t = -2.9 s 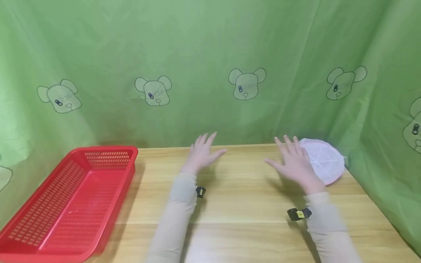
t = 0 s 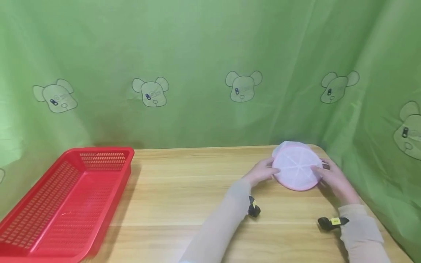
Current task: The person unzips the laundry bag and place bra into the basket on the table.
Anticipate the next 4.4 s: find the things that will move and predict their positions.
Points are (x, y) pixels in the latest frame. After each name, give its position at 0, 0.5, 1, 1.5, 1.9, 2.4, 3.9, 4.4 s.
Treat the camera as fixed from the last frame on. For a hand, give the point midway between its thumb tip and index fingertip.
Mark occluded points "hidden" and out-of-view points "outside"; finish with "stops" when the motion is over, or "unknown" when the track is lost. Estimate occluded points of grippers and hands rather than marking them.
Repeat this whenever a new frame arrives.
round white mesh laundry bag with pink trim: (297, 166) (284, 167) (266, 169) (247, 171) (235, 175) (222, 180) stops
left hand: (288, 164) (275, 165) (259, 165) (241, 167) (229, 171) (216, 174) (210, 195) (209, 196)
right hand: (324, 162) (311, 163) (293, 164) (275, 169) (264, 174) (252, 181) (250, 161) (244, 161)

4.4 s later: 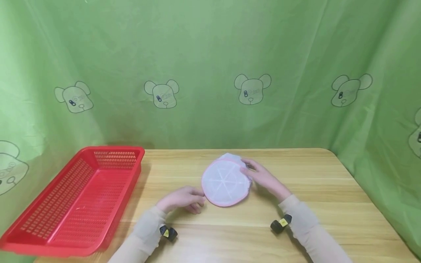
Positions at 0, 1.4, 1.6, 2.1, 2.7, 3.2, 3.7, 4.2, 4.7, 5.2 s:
left hand: (216, 196) (215, 174) (213, 173) (211, 171) (213, 172) (214, 170) (217, 170) stops
right hand: (251, 163) (247, 179) (248, 181) (248, 194) (249, 197) (249, 197) (249, 197) (250, 198) (251, 196) (252, 194)

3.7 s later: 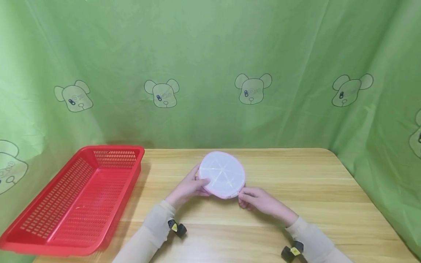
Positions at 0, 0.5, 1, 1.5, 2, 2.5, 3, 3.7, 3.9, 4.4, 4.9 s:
right hand: (249, 197) (250, 198) (251, 196) (252, 193) (254, 190) (256, 189) (254, 193) (247, 200) stops

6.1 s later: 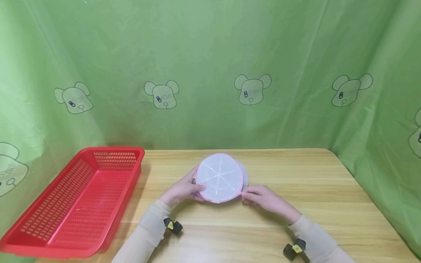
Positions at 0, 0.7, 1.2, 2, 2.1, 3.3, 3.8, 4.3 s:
right hand: (252, 197) (254, 188) (254, 186) (252, 196) (250, 197) (243, 203) (244, 203) (246, 200)

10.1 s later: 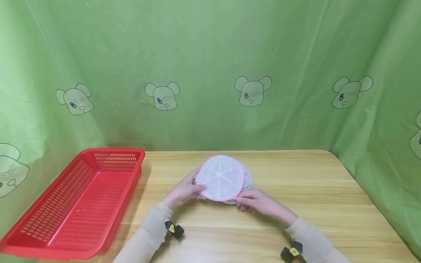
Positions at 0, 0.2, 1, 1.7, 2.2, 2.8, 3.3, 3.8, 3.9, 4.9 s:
right hand: (248, 202) (249, 201) (252, 196) (255, 192) (255, 192) (253, 196) (250, 199) (249, 201) stops

